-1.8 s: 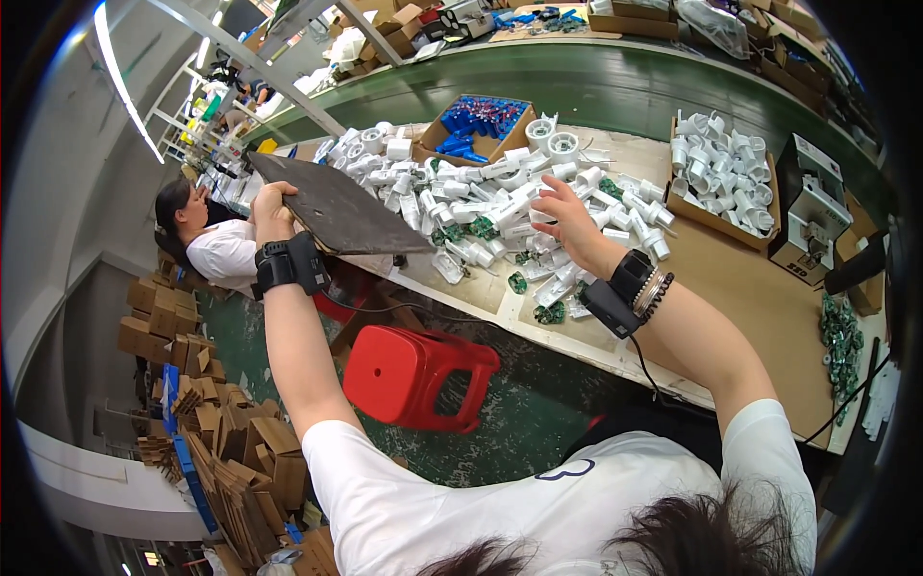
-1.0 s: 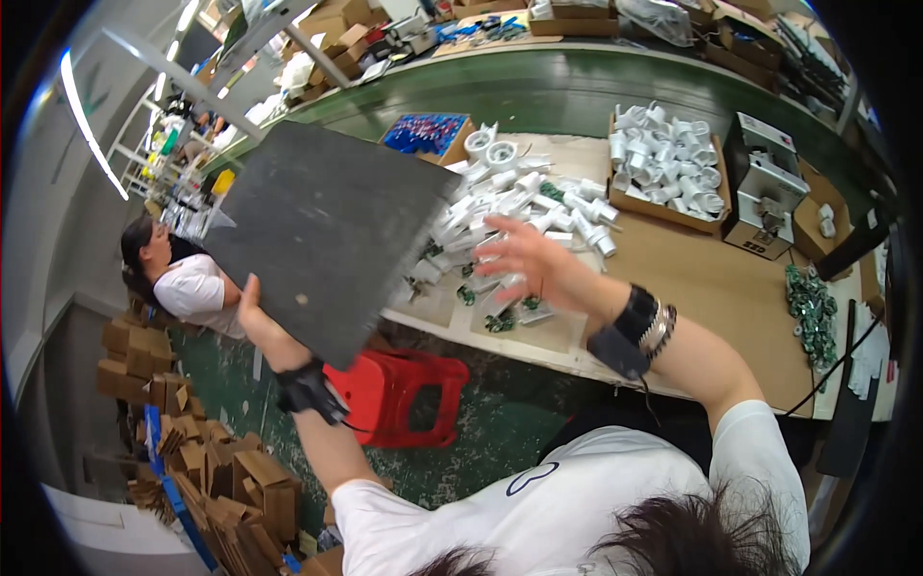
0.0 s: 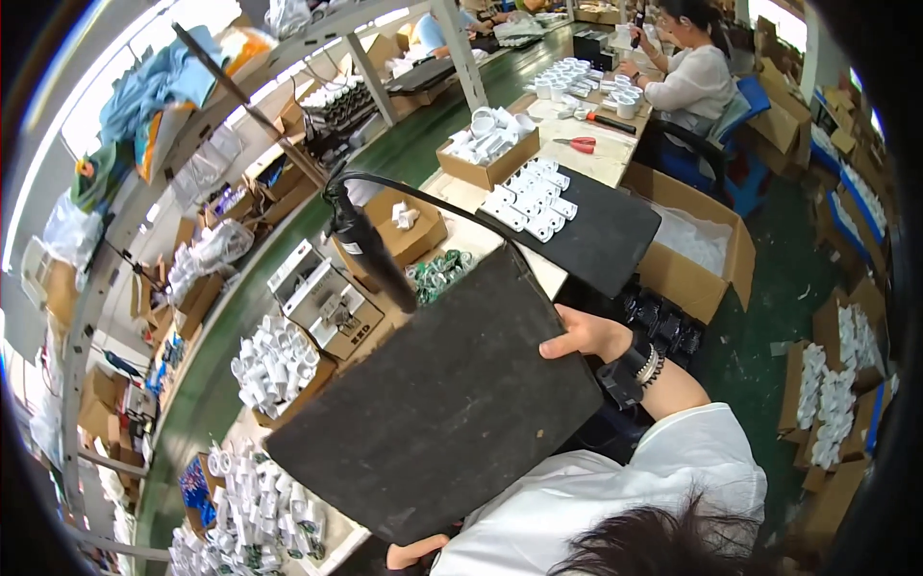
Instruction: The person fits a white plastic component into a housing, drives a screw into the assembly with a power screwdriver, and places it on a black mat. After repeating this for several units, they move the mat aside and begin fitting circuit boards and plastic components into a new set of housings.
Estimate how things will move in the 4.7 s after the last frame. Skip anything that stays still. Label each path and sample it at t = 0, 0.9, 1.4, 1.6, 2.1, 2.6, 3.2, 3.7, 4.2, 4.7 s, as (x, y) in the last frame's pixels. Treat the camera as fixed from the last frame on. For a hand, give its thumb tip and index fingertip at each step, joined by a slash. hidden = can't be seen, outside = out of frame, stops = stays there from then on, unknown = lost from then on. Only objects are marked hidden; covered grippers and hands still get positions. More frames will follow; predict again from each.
worn dark gray mat: (440, 396) (601, 106) (411, 156) (408, 167) (381, 169) (394, 160) (379, 89) (394, 77) (423, 127) (423, 127)
left hand: (412, 531)/(404, 510) (465, 503)/(462, 477) (455, 497)/(453, 475) (454, 499)/(454, 475) (461, 502)/(466, 479) (459, 498)/(464, 474) (424, 468)/(409, 450) (390, 435)/(380, 417) (383, 436)/(374, 417) (401, 451)/(389, 434)
right hand: (538, 356)/(508, 328) (691, 174)/(671, 167) (483, 131)/(474, 136) (480, 130)/(481, 129) (458, 168)/(425, 150) (476, 166)/(445, 162) (392, 146)/(379, 134) (390, 124)/(381, 111) (424, 122)/(409, 104) (420, 136)/(415, 129)

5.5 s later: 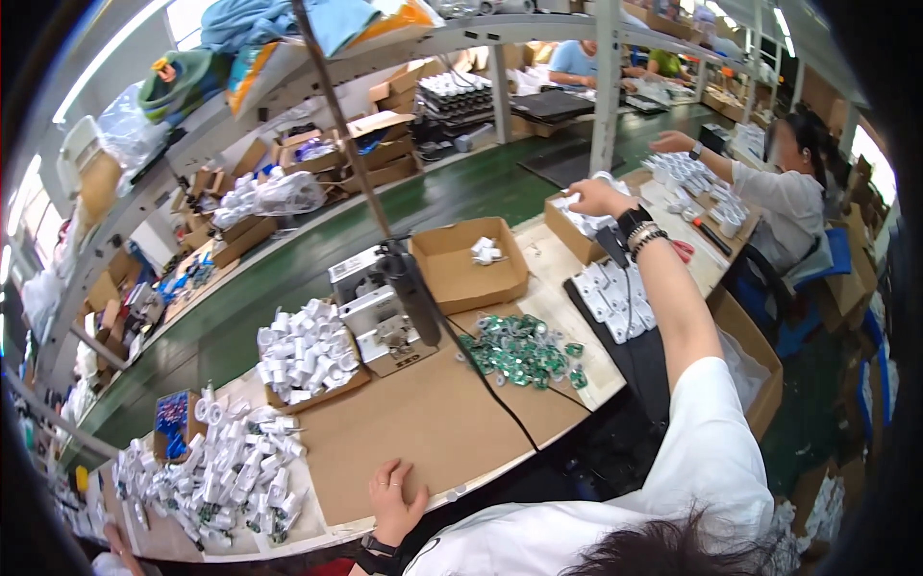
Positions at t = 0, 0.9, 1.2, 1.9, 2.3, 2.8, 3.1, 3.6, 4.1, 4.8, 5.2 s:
black mat with tape patch: (635, 324) (635, 324) (635, 324) (645, 326) (649, 325) (730, 368) (638, 475) (444, 513) (431, 468) (420, 454) (422, 435)
white plastic half housing: hidden hidden (620, 326) (620, 326) (623, 325) (716, 406) (627, 571) outside (445, 511) (431, 507) (428, 490)
white plastic half housing: hidden hidden (634, 320) (634, 320) (636, 317) (730, 382) (642, 540) (438, 558) (430, 492) (418, 486) (415, 467)
left hand: (418, 488)/(406, 467) (415, 487)/(401, 464) (420, 488)/(406, 464) (408, 477)/(400, 454) (396, 496)/(384, 472) (427, 482)/(416, 445) (468, 519)/(500, 477) (297, 559)/(324, 536) (334, 532)/(342, 513) (323, 522)/(324, 505) (325, 513)/(322, 492)
right hand: (571, 207)/(569, 196) (566, 205)/(563, 195) (605, 219)/(598, 204) (698, 372)/(688, 366) (693, 361)/(682, 353) (789, 426)/(772, 419) (762, 481)/(737, 477) (562, 478)/(547, 469) (502, 410)/(503, 382) (487, 420)/(476, 396) (482, 411)/(471, 389)

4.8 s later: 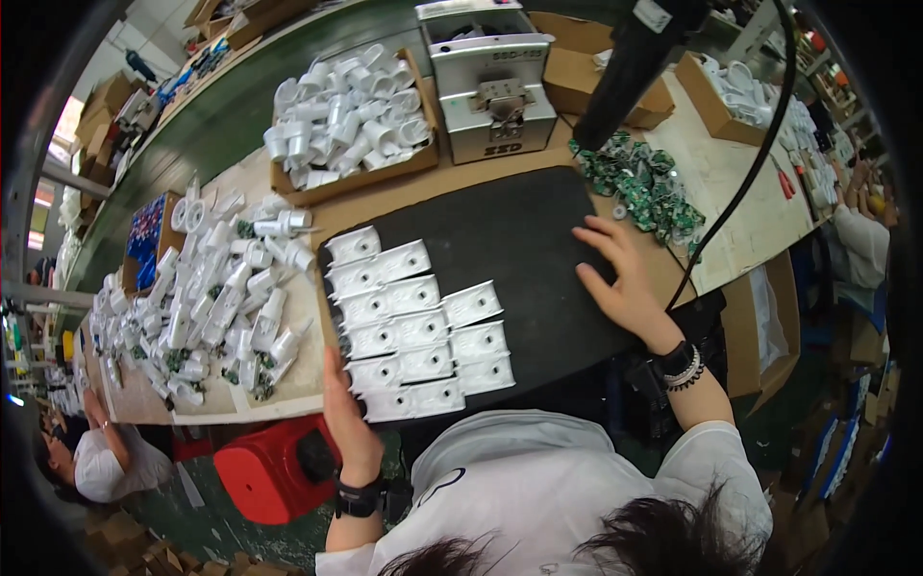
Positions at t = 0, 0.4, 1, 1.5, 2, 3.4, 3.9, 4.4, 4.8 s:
black mat with tape patch: (476, 291) (487, 264) stops
white plastic half housing: (485, 374) (484, 348) (487, 345) (487, 345) (487, 345) (487, 345) (528, 334) (547, 337) (544, 335)
white plastic half housing: (479, 341) (481, 313) stops
round green circuit board with wired gray piece: hidden hidden hidden (692, 157) (723, 151) (506, 375) hidden hidden hidden
left hand: (325, 382)/(325, 352) (329, 369)/(326, 334) (341, 386)/(299, 342) (425, 379)/(392, 324) (438, 379)/(434, 330) (494, 387)/(494, 377) (516, 359)/(514, 349) (539, 357)/(537, 336) (541, 358)/(539, 337)
right hand: (586, 265)/(581, 229) (582, 252)/(578, 217) (661, 211)/(662, 191) (704, 152)/(703, 142) (718, 154)/(708, 149) (532, 375)/(522, 368) (555, 343)/(557, 333) (559, 330)/(567, 328) (556, 327)/(565, 329)

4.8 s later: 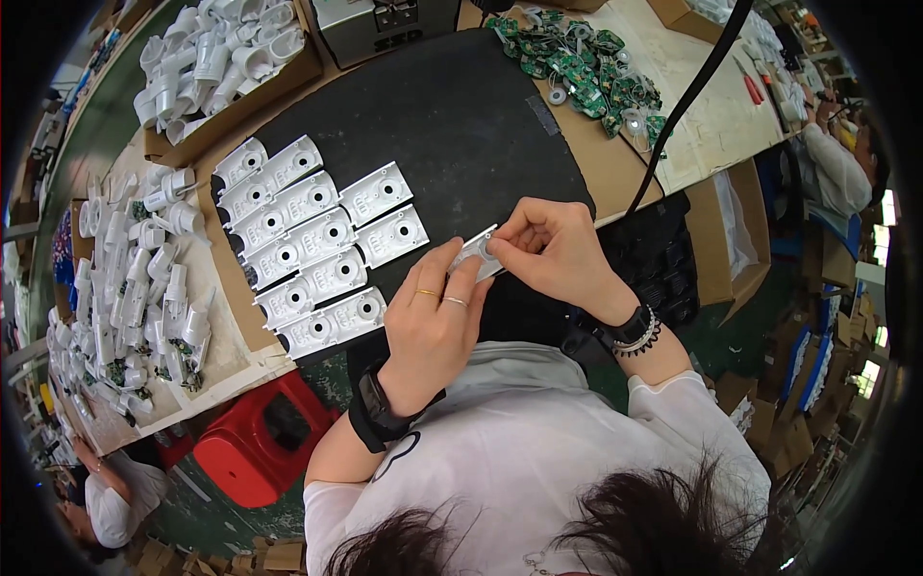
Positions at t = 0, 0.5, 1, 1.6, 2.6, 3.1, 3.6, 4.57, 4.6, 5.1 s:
white plastic half housing: (479, 255) (476, 252) (477, 253) (486, 278) (528, 185) (530, 181) (524, 174) stops
white plastic half housing: (392, 235) (392, 235) (392, 235) (392, 235) (392, 235) (392, 235) (392, 235) (392, 235) (392, 235) (423, 227)
round green circuit board with wired gray piece: hidden hidden hidden hidden hidden (637, 91) (779, 130) (451, 275) (450, 272) hidden
left hand: (479, 284)/(472, 259) (474, 281)/(478, 247) (473, 283)/(481, 255) (472, 299)/(495, 284) (517, 210)/(527, 195) (530, 223)/(532, 184) (535, 283)/(540, 238) (433, 293)/(435, 277) (426, 288)/(428, 270) (428, 255)/(426, 243)
right hand: (494, 242)/(505, 244) (510, 245)/(501, 239) (500, 251)/(500, 240) (502, 272)/(487, 261) (652, 104)/(665, 73) (634, 86)/(644, 65) (797, 148)/(791, 100) (466, 287)/(450, 267) (465, 281)/(451, 260) (467, 230)/(462, 216)

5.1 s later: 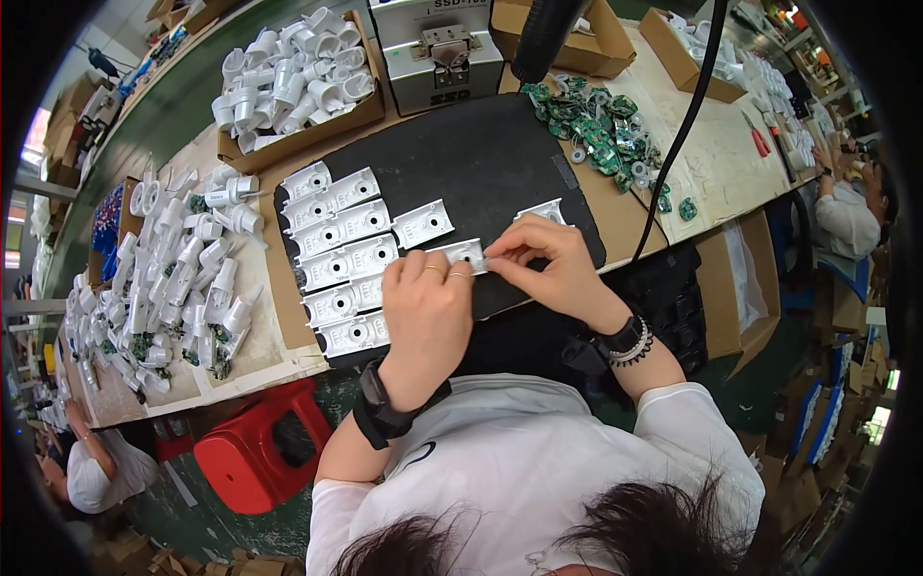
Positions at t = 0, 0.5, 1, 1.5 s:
white plastic half housing: (459, 258) (482, 266) (486, 273) (491, 286)
left hand: (461, 282)/(460, 272) (476, 287)/(471, 254) (485, 288)/(476, 259) (501, 298)/(495, 270)
right hand: (495, 263)/(492, 251) (509, 266)/(512, 257) (499, 259)/(507, 256) (500, 273)/(500, 271)

